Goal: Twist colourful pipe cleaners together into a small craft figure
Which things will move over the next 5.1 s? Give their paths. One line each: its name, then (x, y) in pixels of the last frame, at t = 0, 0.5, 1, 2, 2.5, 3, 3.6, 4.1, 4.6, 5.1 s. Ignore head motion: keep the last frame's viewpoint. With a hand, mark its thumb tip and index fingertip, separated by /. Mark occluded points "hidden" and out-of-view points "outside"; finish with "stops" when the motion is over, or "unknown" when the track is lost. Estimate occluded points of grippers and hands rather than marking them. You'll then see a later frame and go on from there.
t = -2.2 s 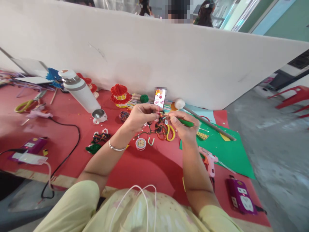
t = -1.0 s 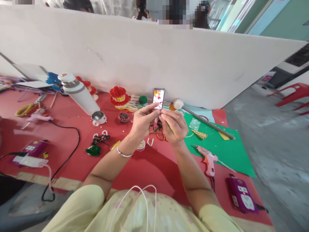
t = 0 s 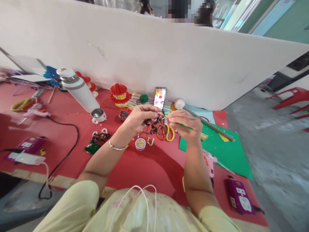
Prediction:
multicoloured twisted pipe cleaner piece: (156, 122) (162, 122) (162, 123) (161, 126) (158, 125) (154, 125) (161, 121) (164, 125) (160, 125) (158, 121)
green-handled craft hook: (182, 126) (180, 122) (183, 124) (184, 126) (184, 126) (187, 129) (179, 125) (188, 120) (191, 122) (175, 131)
left hand: (160, 116)/(160, 111) (163, 113)/(162, 105) (164, 113)/(162, 107) (168, 114)/(165, 109) (164, 115)/(162, 111) (160, 119)/(160, 115) (165, 113)/(162, 103) (167, 119)/(167, 112) (165, 121)/(166, 117) (162, 113)/(161, 110)
right hand: (168, 125)/(169, 121) (167, 118)/(166, 114) (168, 121)/(169, 116) (169, 122)/(170, 118) (168, 124)/(169, 119) (169, 128)/(171, 123) (166, 119)/(167, 114) (180, 119)/(174, 116) (178, 122)/(174, 121) (163, 123)/(161, 120)

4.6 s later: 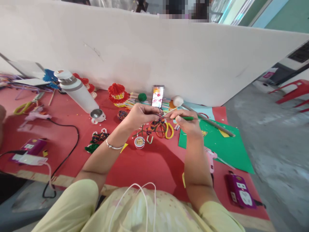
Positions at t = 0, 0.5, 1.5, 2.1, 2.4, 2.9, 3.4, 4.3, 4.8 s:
green-handled craft hook: (187, 118) (171, 128) (184, 118) (175, 120) (172, 123) (179, 121) (183, 122) (170, 125) (184, 121)
left hand: (161, 118)/(162, 114) (158, 110)/(157, 107) (157, 119)/(158, 116) (160, 109)/(158, 102) (164, 108)/(161, 101) (164, 109)/(162, 106) (157, 115)/(156, 113) (160, 110)/(158, 101) (160, 114)/(162, 107)
right hand: (174, 118)/(170, 118) (159, 120)/(157, 117) (170, 117)/(167, 119) (162, 115)/(161, 111) (163, 115)/(163, 111) (164, 118)/(164, 112) (167, 122)/(165, 117) (160, 116)/(160, 111) (167, 120)/(167, 115)

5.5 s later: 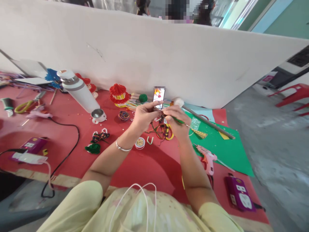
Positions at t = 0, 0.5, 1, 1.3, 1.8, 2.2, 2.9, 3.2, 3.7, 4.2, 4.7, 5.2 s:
green-handled craft hook: (178, 121) (186, 118) (188, 120) (183, 122) (179, 123) (181, 118) (175, 122) (173, 125) (184, 121) (189, 121) (174, 125) (187, 122)
left hand: (164, 114)/(165, 104) (166, 117)/(167, 109) (162, 120)/(166, 115) (161, 117)/(163, 114) (159, 114)/(159, 110) (163, 117)/(164, 113) (164, 109)/(163, 102) (164, 108)/(162, 102) (161, 115)/(163, 110) (158, 120)/(160, 116) (165, 111)/(164, 103) (158, 119)/(163, 112)
right hand: (167, 117)/(165, 113) (176, 117)/(172, 112) (176, 121)/(172, 120) (169, 121)/(166, 120) (165, 121)/(162, 117) (171, 117)/(167, 115) (164, 116)/(164, 110) (164, 115)/(163, 111) (169, 120)/(169, 115) (174, 121)/(171, 119) (164, 117)/(165, 112) (171, 123)/(171, 118)

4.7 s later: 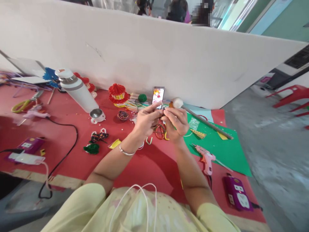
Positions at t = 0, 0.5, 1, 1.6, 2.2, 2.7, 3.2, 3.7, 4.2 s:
multicoloured twisted pipe cleaner piece: (160, 121) (157, 123) (157, 125) (158, 124) (160, 122) (165, 126) (156, 123) stops
green-handled craft hook: (173, 125) (186, 122) (189, 122) (190, 120) (181, 120) (183, 119) (187, 118) (175, 124) (178, 123)
left hand: (164, 112)/(163, 104) (157, 120)/(162, 113) (158, 120)/(164, 113) (161, 120)/(165, 114) (167, 116)/(167, 106) (168, 119)/(167, 110) (162, 120)/(165, 113) (159, 113)/(158, 108) (158, 116)/(159, 111)
right hand: (164, 117)/(164, 112) (170, 123)/(170, 118) (176, 121)/(172, 118) (177, 118)/(173, 117) (170, 116)/(167, 113) (172, 117)/(169, 112) (178, 118)/(172, 118) (163, 120)/(161, 118) (163, 122)/(161, 119)

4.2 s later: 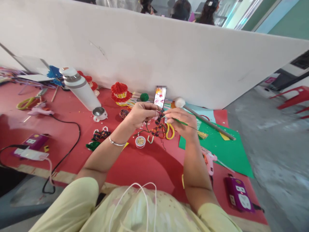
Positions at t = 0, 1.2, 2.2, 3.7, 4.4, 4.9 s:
multicoloured twisted pipe cleaner piece: (159, 121) (159, 121) (157, 120) (151, 122) (158, 123) (160, 122)
left hand: (160, 114)/(161, 110) (158, 115)/(161, 108) (161, 108)/(162, 104) (158, 115)/(161, 109) (165, 115)/(166, 106) (168, 110)/(165, 101)
right hand: (165, 121)/(164, 117) (171, 118)/(168, 115) (170, 116)/(164, 111) (166, 124)/(165, 117) (165, 119)/(164, 114) (164, 116)/(162, 110)

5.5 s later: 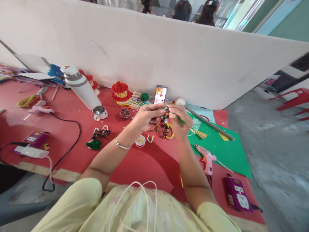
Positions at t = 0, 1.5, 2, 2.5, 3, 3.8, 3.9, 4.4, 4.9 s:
multicoloured twisted pipe cleaner piece: (164, 123) (146, 119) (141, 120) (147, 119) (145, 124) (152, 123) (149, 125) stops
green-handled craft hook: (181, 120) (171, 118) (170, 115) (162, 119) (165, 121) (168, 127) (170, 124) (175, 124) (175, 127)
left hand: (167, 113)/(167, 107) (151, 114)/(154, 112) (145, 115)/(149, 114) (148, 112)/(151, 105) (149, 115)/(153, 106) (154, 112)/(155, 107) (153, 112)/(154, 107) (153, 113)/(154, 107) (152, 115)/(154, 107)
right hand: (169, 116)/(168, 111) (158, 117)/(154, 115) (155, 114)/(152, 115) (152, 115)/(150, 111) (153, 121)/(155, 116) (157, 120)/(156, 114) (159, 120)/(156, 114) (164, 122)/(157, 116) (161, 126)/(156, 118)

